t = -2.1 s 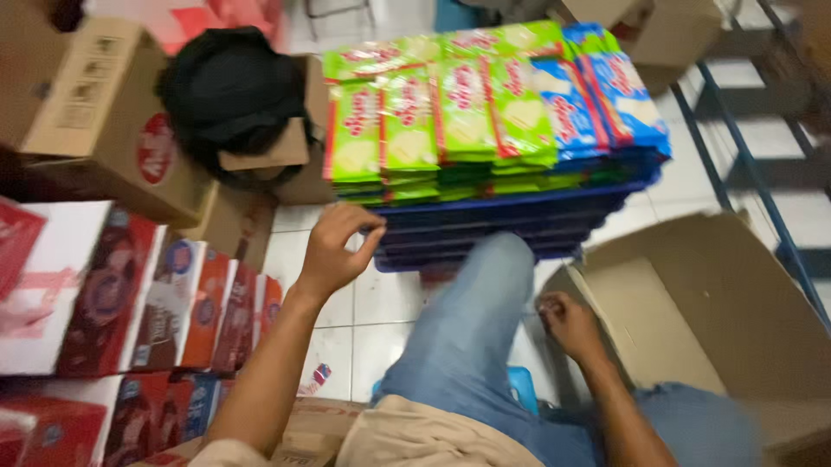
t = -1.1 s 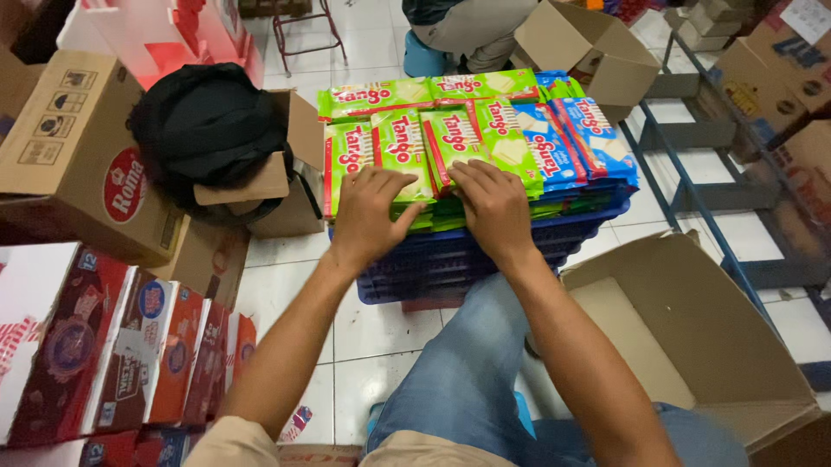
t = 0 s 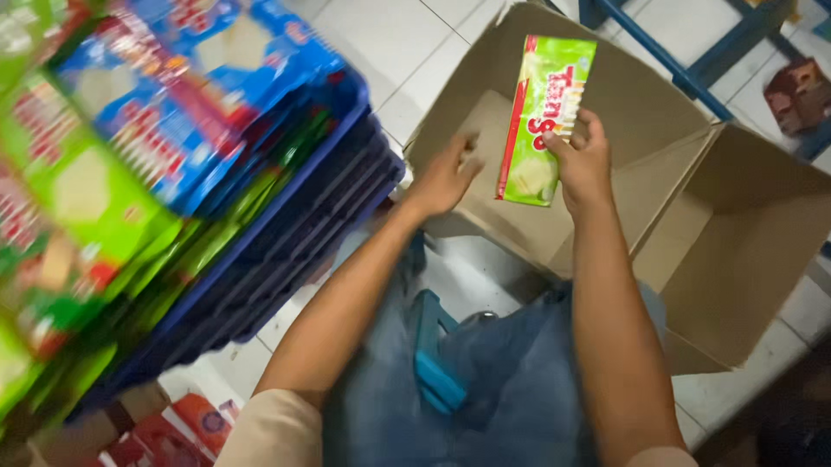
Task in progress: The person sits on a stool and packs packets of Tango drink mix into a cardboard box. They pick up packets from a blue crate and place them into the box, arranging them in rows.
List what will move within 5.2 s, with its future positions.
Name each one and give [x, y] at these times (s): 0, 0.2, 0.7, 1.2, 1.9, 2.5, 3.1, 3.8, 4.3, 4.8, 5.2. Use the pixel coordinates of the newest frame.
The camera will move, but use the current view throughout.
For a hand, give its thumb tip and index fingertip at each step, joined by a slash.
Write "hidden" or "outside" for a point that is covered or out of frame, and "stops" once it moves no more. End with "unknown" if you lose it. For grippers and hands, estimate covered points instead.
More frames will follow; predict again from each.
light green Tango packet: [545, 121] [521, 146] [480, 122] [457, 93] [479, 81] [480, 66] [471, 87] [423, 54] [415, 42] [410, 43] [466, 132]
large open cardboard box: [571, 162] [564, 139] [573, 121] [561, 97] [601, 75] [606, 65] [599, 32] outside outside outside outside
left hand: [482, 160]/[478, 137] [447, 202]/[453, 192] [471, 176]/[466, 186] [473, 142]/[466, 151] [480, 162]/[472, 166] [475, 155]/[472, 167] [465, 141]/[466, 153] [426, 119]/[424, 127] [418, 126]/[410, 130] [419, 117]/[422, 121] [389, 56]/[387, 54]
right hand: [542, 134]/[576, 109] [523, 151]/[541, 137] [475, 131]/[484, 125] [436, 127]/[446, 115] [477, 121]/[490, 99] [467, 93]/[504, 59] [494, 95]/[461, 67] [435, 54]/[419, 40] [422, 38]/[413, 28] [419, 39]/[406, 33] [436, 30]/[423, 20]

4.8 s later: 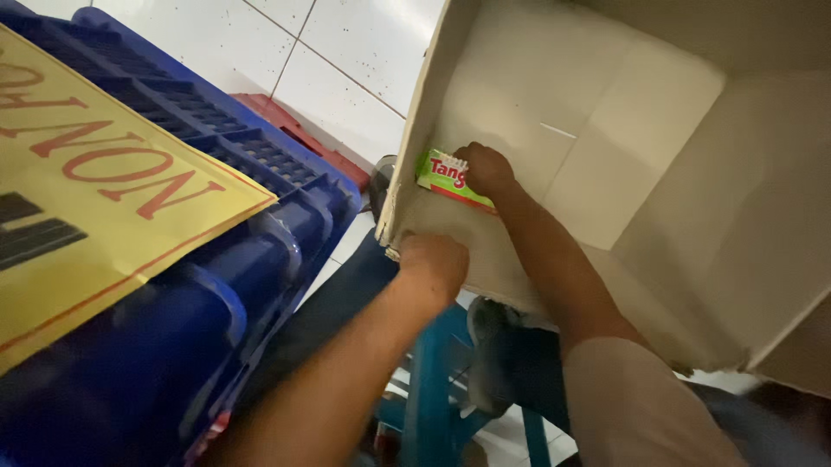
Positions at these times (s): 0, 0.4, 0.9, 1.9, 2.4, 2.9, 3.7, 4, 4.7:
light green Tango packet: [457, 179] [492, 279] stops
light green Tango packet: hidden hidden [205, 183] [228, 169] [181, 233] [415, 345] [552, 240] [554, 218] [537, 209]
large open cardboard box: [610, 182] [562, 149] [604, 278] [563, 356] [563, 356] [563, 356] [611, 277] [657, 255] [651, 240]
left hand: [446, 270]/[449, 276] [432, 193]/[432, 189] [469, 336]/[469, 326] [178, 334]/[149, 276] [240, 385]/[230, 321] [446, 309]/[460, 279] [479, 230]/[487, 187] [488, 195]/[499, 164] [485, 188]/[494, 179]
right hand: [467, 171]/[457, 160] [487, 165]/[477, 150] [562, 301]/[562, 301] [279, 269]/[234, 231] [252, 276]/[235, 223] [437, 446]/[432, 408] [547, 278]/[566, 248] [538, 239]/[554, 209] [532, 240]/[539, 207]

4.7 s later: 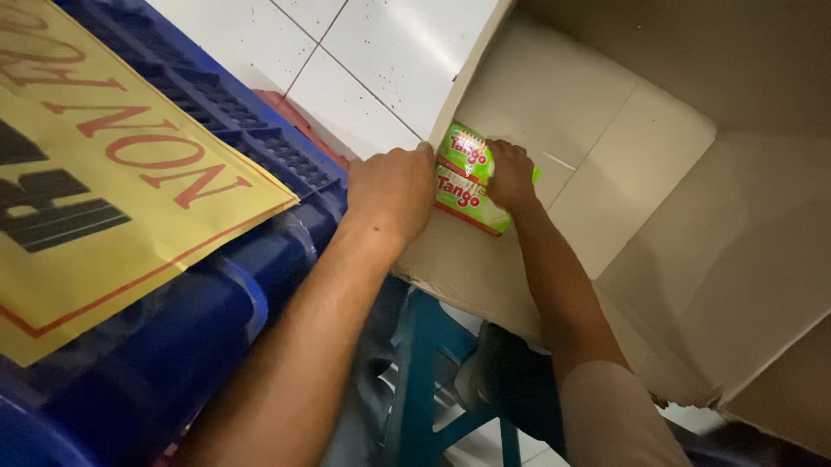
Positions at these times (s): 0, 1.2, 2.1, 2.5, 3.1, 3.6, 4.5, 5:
light green Tango packet: [467, 201] [455, 275] [457, 271] [455, 272] [457, 263] [455, 266] [519, 259] [540, 240]
light green Tango packet: [483, 158] [473, 235] stops
large open cardboard box: [623, 195] [564, 247] [565, 253] [566, 256] [563, 259] [559, 265] [581, 263] [587, 255]
left hand: [410, 171]/[419, 153] [407, 236]/[410, 236] [409, 238]/[410, 243] [408, 243]/[409, 244] [410, 242]/[413, 245] [409, 246]/[411, 248] [451, 264]/[450, 261] [463, 252]/[459, 247]
right hand: [490, 184]/[487, 145] [484, 309]/[494, 306] [493, 292]/[494, 288] [479, 287]/[491, 291] [476, 277]/[479, 273] [472, 282]/[480, 281] [531, 285]/[528, 273] [523, 285]/[526, 276]

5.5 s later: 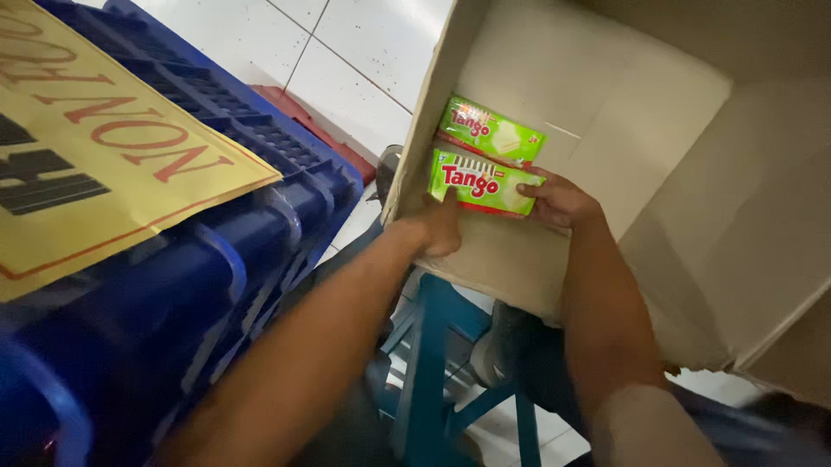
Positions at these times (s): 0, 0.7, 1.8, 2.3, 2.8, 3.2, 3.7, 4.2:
light green Tango packet: [483, 183] [454, 163] [462, 173] [436, 165] stops
light green Tango packet: [491, 131] [491, 131] [491, 131] [486, 135] [482, 141] [456, 85] [476, 35] [476, 35]
large open cardboard box: [617, 162] [598, 186] [585, 182] [583, 184] [581, 184] [582, 133] [600, 56] [591, 181]
left hand: [453, 245]/[450, 188] [438, 273]/[438, 275] [434, 129]/[418, 44] [414, 130]/[420, 46] [403, 137]/[421, 49] [357, 104]/outside [326, 52]/outside [469, 158]/[473, 193]
right hand: [511, 184]/[510, 168] [481, 186]/[488, 175] [498, 189]/[513, 187] [521, 163]/[541, 159] [507, 175]/[522, 157] [483, 103]/[466, 59] [489, 53]/outside [521, 119]/[518, 95]

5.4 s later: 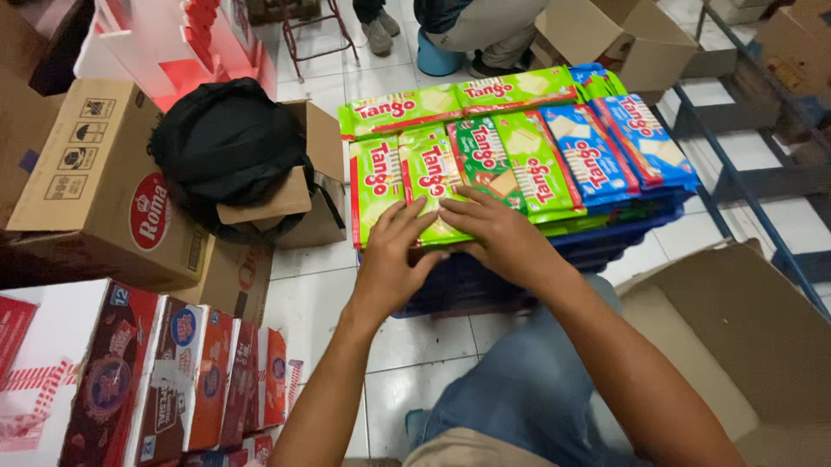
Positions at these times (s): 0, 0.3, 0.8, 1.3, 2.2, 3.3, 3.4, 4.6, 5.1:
light green Tango packet: [432, 179] [441, 202] [628, 276] [807, 429] [620, 344] [630, 330] [601, 334] stops
large open cardboard box: [721, 350] [721, 350] [721, 350] [721, 350] [732, 324] [757, 348] [737, 352] [722, 335] [682, 336]
left hand: [444, 257]/[437, 214] [442, 260]/[441, 246] [634, 391]/[652, 383] outside [641, 287]/[637, 269] [632, 275]/[627, 278] [623, 280]/[620, 274] [611, 306]/[617, 297] [515, 286]/[524, 280]
right hand: [456, 249]/[434, 213] [458, 267]/[444, 237] [714, 361]/[707, 318] outside [635, 326]/[637, 314] [673, 342]/[689, 323] [660, 365]/[660, 346] outside [663, 293]/[691, 271]

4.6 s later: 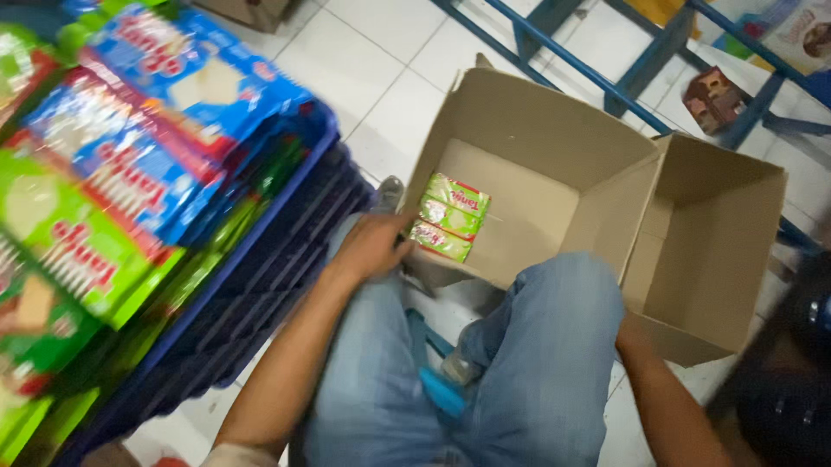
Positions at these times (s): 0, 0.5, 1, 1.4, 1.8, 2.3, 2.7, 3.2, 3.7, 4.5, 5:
light green Tango packet: outside outside outside outside outside outside [53, 329] [545, 150] [482, 161] [471, 164] [466, 161]
large open cardboard box: [532, 182] [502, 206] [502, 206] [502, 206] [502, 206] [502, 206] [502, 206] [502, 206] [521, 170] [506, 157] [508, 155]
left hand: [413, 240]/[414, 219] [218, 408]/[228, 381] [46, 425]/outside [34, 438]/outside outside outside [201, 419]/[205, 414] [476, 181]/[475, 140] [412, 168]/[418, 138] [398, 159]/[415, 130] [401, 155]/[418, 126]
right hand: [586, 294]/[592, 277] [439, 207]/[450, 152] [189, 261]/[124, 255] [154, 260]/[118, 255] [167, 261]/[118, 254] [142, 305]/[40, 291] [169, 323]/[151, 204] [561, 146]/[570, 130] [486, 165]/[487, 153] [478, 164]/[473, 159] [470, 166]/[462, 154]

